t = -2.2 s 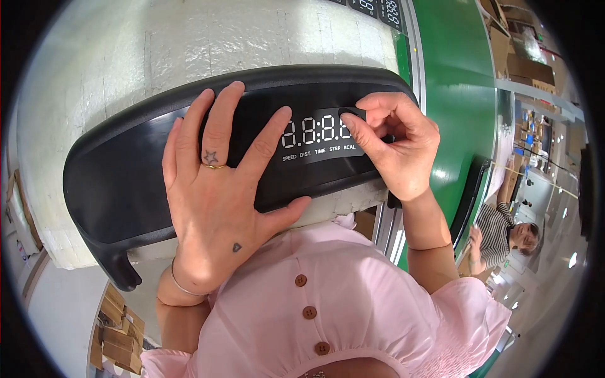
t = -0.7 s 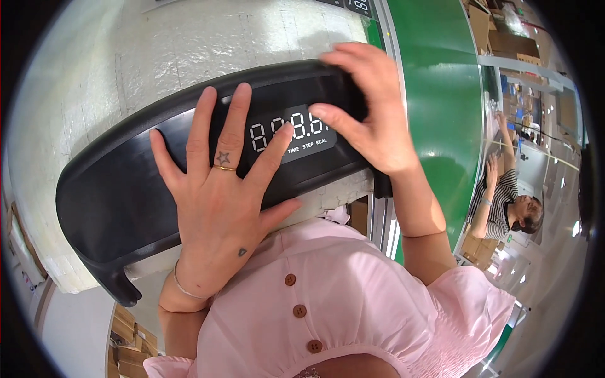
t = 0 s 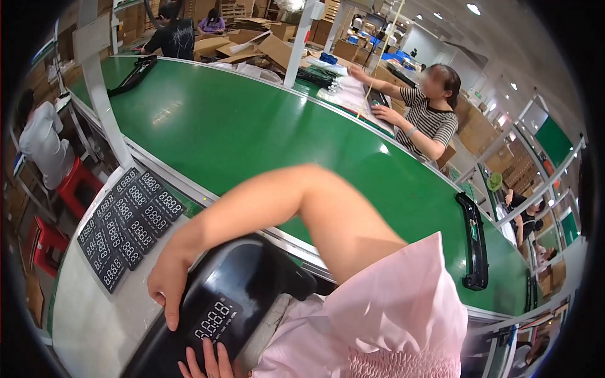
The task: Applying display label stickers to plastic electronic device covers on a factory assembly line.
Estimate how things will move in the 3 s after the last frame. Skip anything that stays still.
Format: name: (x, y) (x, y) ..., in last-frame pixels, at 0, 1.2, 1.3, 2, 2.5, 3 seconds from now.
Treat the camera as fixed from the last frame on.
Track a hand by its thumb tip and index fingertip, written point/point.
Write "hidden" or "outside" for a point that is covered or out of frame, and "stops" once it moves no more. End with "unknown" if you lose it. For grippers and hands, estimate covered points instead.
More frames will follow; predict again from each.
black plastic device cover: (203, 317) (225, 106) stops
black digit display sticker: hidden (108, 235) (108, 235) (92, 236) (89, 204) (125, 238)
left hand: (236, 356)/(219, 346) (124, 257)/(99, 238) (118, 247)/(89, 229) (105, 247)/(90, 237) (117, 258)/(92, 239) (93, 253)/(79, 236)
right hand: (179, 327)/(173, 302) (139, 172)/(135, 164) (125, 207)/(118, 200) (102, 238)/(87, 223) (106, 187)/(105, 182) (140, 227)/(141, 232)

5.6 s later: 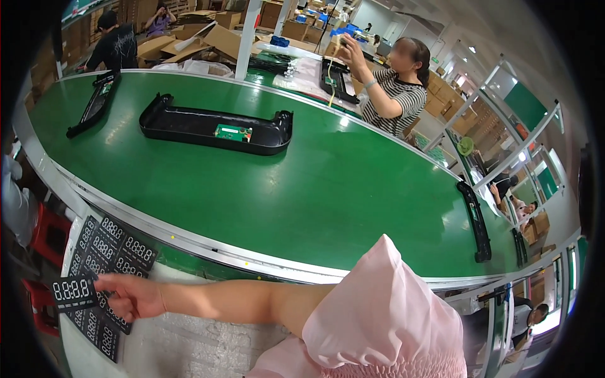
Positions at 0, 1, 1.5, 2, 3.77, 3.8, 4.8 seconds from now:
black digit display sticker: (75, 292) (97, 359) (79, 329) (85, 346) (107, 358) (107, 358) (86, 224)
left hand: outside (266, 342)/(270, 327) (198, 319)/(201, 315) (231, 333)/(235, 325) stops
right hand: (100, 272)/(96, 290) (101, 329)/(108, 341) (96, 311)/(91, 318) (101, 327)/(98, 333) (106, 334)/(109, 334) (106, 334)/(109, 334) (105, 215)/(111, 225)

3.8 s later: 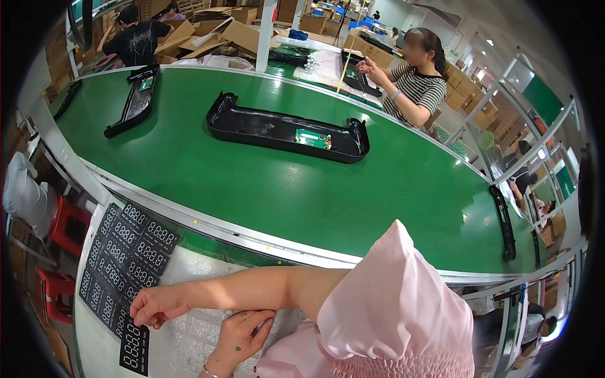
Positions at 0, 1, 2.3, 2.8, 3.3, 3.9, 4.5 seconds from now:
black plastic device cover: (135, 101) (135, 101) (150, 107) (174, 220) (194, 338) (206, 367) (204, 362)
black digit display sticker: (134, 347) (121, 210) (152, 97) (190, 78) (165, 198) (186, 192) (151, 227)
left hand: (270, 321)/(273, 314) (266, 321)/(270, 314) (257, 307)/(257, 294) (135, 314)/(106, 314) outside (243, 306)/(206, 296) (307, 358)/(295, 337)
right hand: (136, 322)/(139, 322) (141, 202)/(147, 212) (164, 133)/(161, 99) (220, 212)/(222, 105) (195, 258)/(178, 213) (218, 200)/(208, 184) (172, 220)/(166, 208)

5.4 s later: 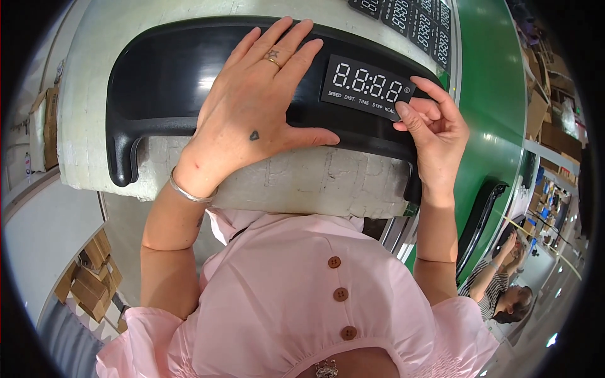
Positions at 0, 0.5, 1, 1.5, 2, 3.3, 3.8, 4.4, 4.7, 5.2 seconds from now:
black plastic device cover: (279, 85) (275, 84) (272, 82) (271, 81) (274, 80) (295, 80) (297, 81) (300, 81) (302, 81) (307, 80)
black digit display sticker: (368, 88) (367, 89) (367, 88) (368, 90) (367, 92) (361, 93) (361, 91) (358, 94) stops
right hand: (398, 105)/(410, 78) (397, 107)/(409, 80) (398, 106)/(409, 79) (397, 109)/(409, 81) (395, 110)/(407, 81) (389, 103)/(408, 75) (393, 97)/(412, 84) (389, 100)/(408, 98) stops

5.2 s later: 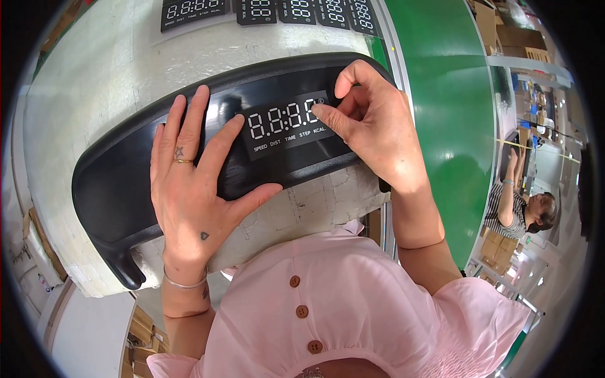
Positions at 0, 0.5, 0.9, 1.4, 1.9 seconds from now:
black plastic device cover: (232, 134) (237, 139) (235, 142) outside (471, 85)
black digit display sticker: (287, 124) (282, 122) (292, 114) (514, 133) hidden
left hand: (263, 186)/(233, 120) (252, 190)/(240, 159) (260, 190)/(243, 150) (279, 221)/(266, 225) outside
right hand: (323, 110)/(344, 98) (316, 124)/(322, 54) (230, 99)/(225, 59) (562, 106)/(546, 60) (466, 81)/(480, 72)

